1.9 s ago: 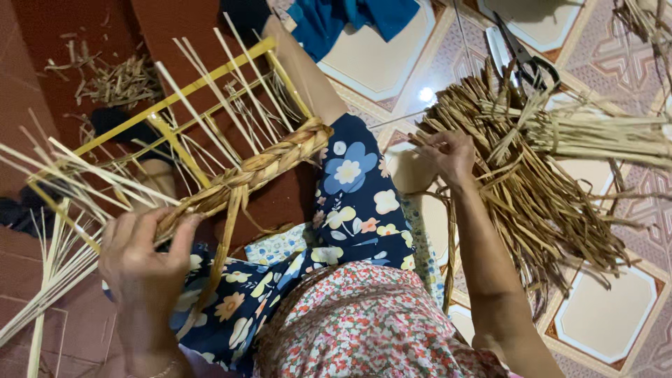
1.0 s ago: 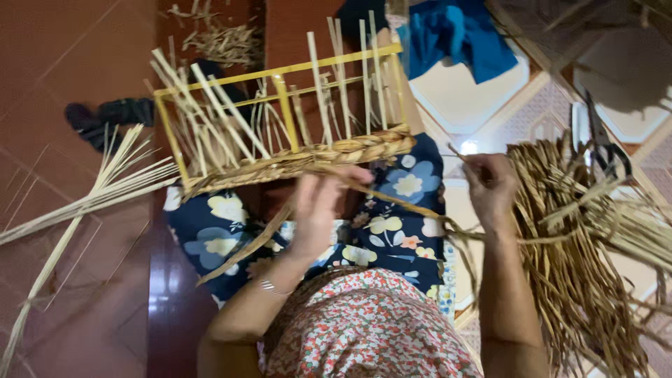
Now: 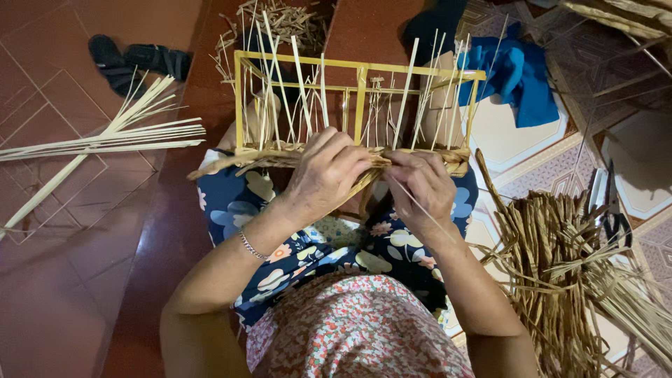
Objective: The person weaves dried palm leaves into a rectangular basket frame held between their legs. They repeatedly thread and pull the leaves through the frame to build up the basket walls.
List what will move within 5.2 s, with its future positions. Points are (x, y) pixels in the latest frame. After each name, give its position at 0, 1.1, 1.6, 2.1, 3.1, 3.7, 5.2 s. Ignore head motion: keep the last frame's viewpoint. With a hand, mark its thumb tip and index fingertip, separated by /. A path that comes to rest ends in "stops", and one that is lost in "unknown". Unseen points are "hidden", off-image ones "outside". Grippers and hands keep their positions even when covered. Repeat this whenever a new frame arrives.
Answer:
yellow rectangular basket frame with woven base: (357, 121) (366, 131) (363, 125) (376, 124) (384, 129) (386, 128) (373, 142)
dried brown palm leaf strand: (284, 159) (325, 171) (340, 59) (373, 52) (369, 113) (331, 131) (252, 190)
left hand: (364, 166)/(360, 160) (312, 179)/(313, 168) (365, 134)/(367, 134) (364, 127)/(371, 113) (352, 144)/(349, 110) (312, 165)/(312, 160) (252, 169)/(266, 175)
right hand: (386, 170)/(393, 169) (367, 171)/(366, 154) (379, 131)/(388, 116) (360, 142)/(373, 144) (384, 128)/(389, 115) (379, 142)/(377, 139) (470, 147)/(470, 141)

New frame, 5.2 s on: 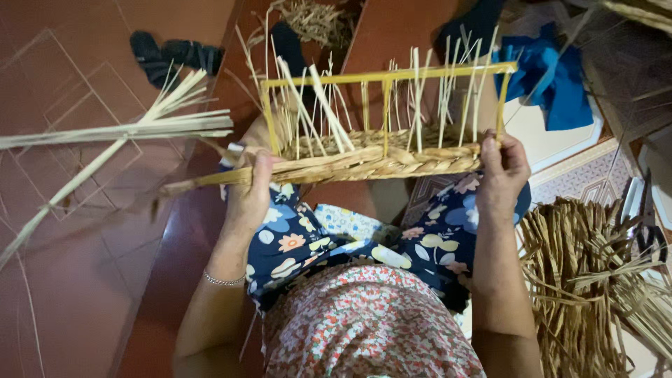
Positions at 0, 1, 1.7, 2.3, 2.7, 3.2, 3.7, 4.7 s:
yellow rectangular basket frame with woven base: (383, 126) (401, 133) (403, 129) (403, 130) (403, 133) (402, 133) (404, 129) (401, 127)
dried brown palm leaf strand: (262, 171) (336, 183) hidden hidden hidden hidden hidden hidden
left hand: (263, 150)/(277, 158) (331, 207)/(326, 199) (374, 158)/(359, 164) (370, 200)/(375, 193) (332, 177)/(331, 168) (340, 179)/(332, 164) (312, 175)/(297, 174) (353, 177)/(352, 163)
right hand: (489, 140)/(490, 134) (399, 179)/(388, 150) (398, 167)/(402, 158) (382, 156)/(383, 152) (378, 163)/(386, 165) (380, 156)/(388, 156) (379, 148)/(391, 142) (374, 162)/(375, 156)

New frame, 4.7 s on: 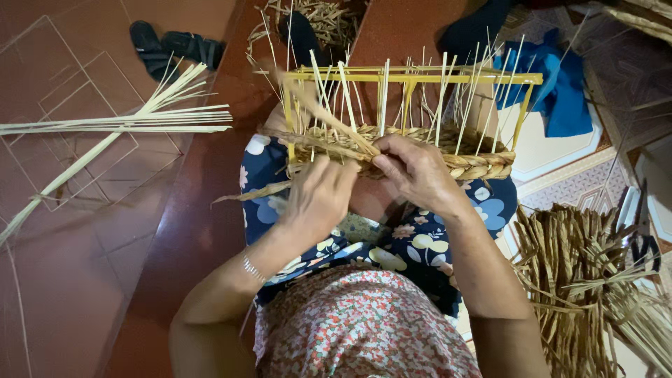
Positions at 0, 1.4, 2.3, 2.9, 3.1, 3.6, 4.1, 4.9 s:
yellow rectangular basket frame with woven base: (404, 126) (402, 127) (401, 126) (398, 129) (400, 129) (383, 149) (356, 145) (417, 149)
dried brown palm leaf strand: hidden hidden hidden hidden hidden (535, 233) (549, 249) (394, 253)
left hand: (353, 174)/(353, 161) (337, 201)/(326, 184) (334, 138)/(332, 132) (314, 180)/(303, 145) (308, 172)/(300, 157) (283, 181)/(267, 182) (269, 189)/(253, 197) (358, 234)/(370, 223)
right hand: (376, 160)/(377, 154) (366, 148)/(369, 139) (360, 161)/(360, 152) (343, 168)/(342, 162) (338, 160)/(344, 161) (385, 200)/(386, 191) (533, 234)/(539, 226) (396, 257)/(406, 247)

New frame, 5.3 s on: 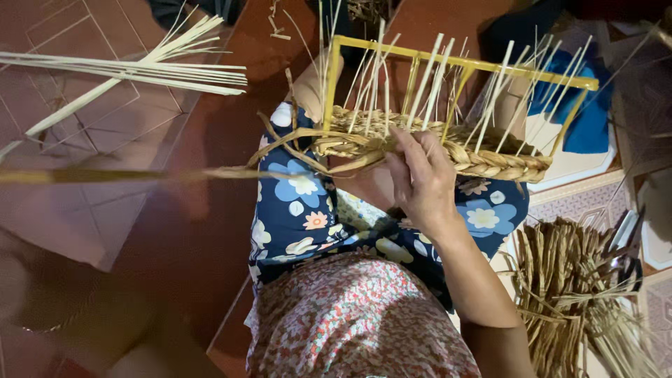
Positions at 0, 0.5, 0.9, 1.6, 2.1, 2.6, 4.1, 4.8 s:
yellow rectangular basket frame with woven base: (446, 116) (441, 103) (446, 106) (444, 103) (447, 103) (446, 100) (437, 97) (442, 94)
dried brown palm leaf strand: (200, 173) (287, 133) (283, 129) (324, 135) (340, 83) (326, 83) hidden hidden
right hand: (391, 155)/(393, 133) (389, 156)/(391, 152) (391, 140)/(397, 136) (370, 152)/(366, 132) (378, 137)/(383, 126) (373, 121)/(374, 116) (352, 129)/(357, 121) (356, 132)/(365, 119)

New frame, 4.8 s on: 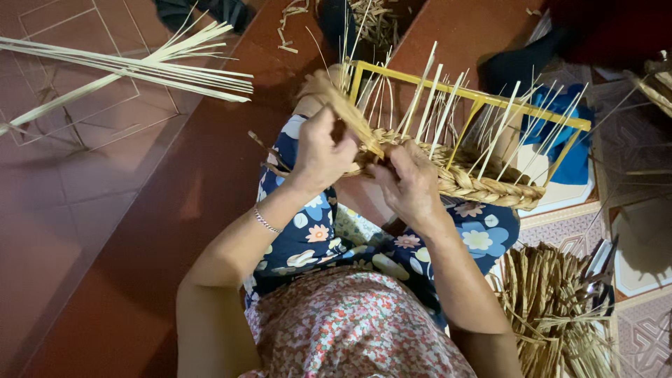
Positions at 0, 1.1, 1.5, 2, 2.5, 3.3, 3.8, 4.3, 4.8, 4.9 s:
yellow rectangular basket frame with woven base: (457, 142) (453, 138) (451, 139) (447, 135) (450, 131) (448, 127) (447, 128) (445, 126) (469, 92) (459, 74)
left hand: (358, 127)/(358, 115) (327, 154)/(322, 147) (333, 192)/(318, 182) (307, 134)/(304, 122) (336, 125)/(352, 111) (278, 104)/(291, 107) (308, 169)/(295, 151) (308, 112)/(308, 100) (301, 135)/(297, 121) (310, 104)/(296, 84)
right hand: (372, 166)/(382, 155) (361, 143)/(363, 143) (358, 141)/(351, 128) (346, 148)/(347, 138) (352, 134)/(348, 127) (349, 141)/(349, 126) (345, 140)/(350, 115) (333, 135)/(342, 123) (416, 77)/(425, 66) (473, 51)/(503, 39)

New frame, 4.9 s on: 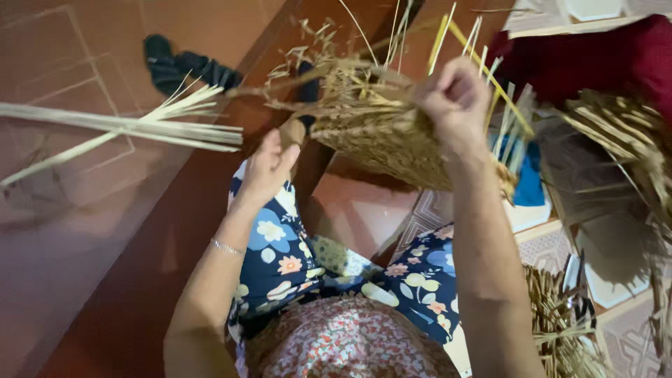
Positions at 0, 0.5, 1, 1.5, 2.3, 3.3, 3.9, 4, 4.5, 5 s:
yellow rectangular basket frame with woven base: (415, 116) (460, 165) (460, 229) (451, 238) (448, 219) (451, 238) (448, 246) (444, 242) (440, 234) (438, 232)
left hand: (297, 148)/(284, 132) (376, 206)/(369, 171) (369, 256)/(366, 229) (451, 307)/(460, 295) (472, 270)/(453, 261) (436, 264)/(452, 275) (425, 304)/(436, 290) (423, 303)/(428, 296) (407, 318)/(394, 293) (425, 304)/(424, 296)
right hand: (423, 99)/(442, 89) (537, 205)/(551, 197) (505, 290)/(521, 274) (485, 291)/(495, 288) (498, 277)/(506, 274) (490, 293)/(498, 288) (476, 306)/(483, 301) (475, 292)/(481, 292) (474, 271)/(501, 270) (479, 306)/(480, 288)

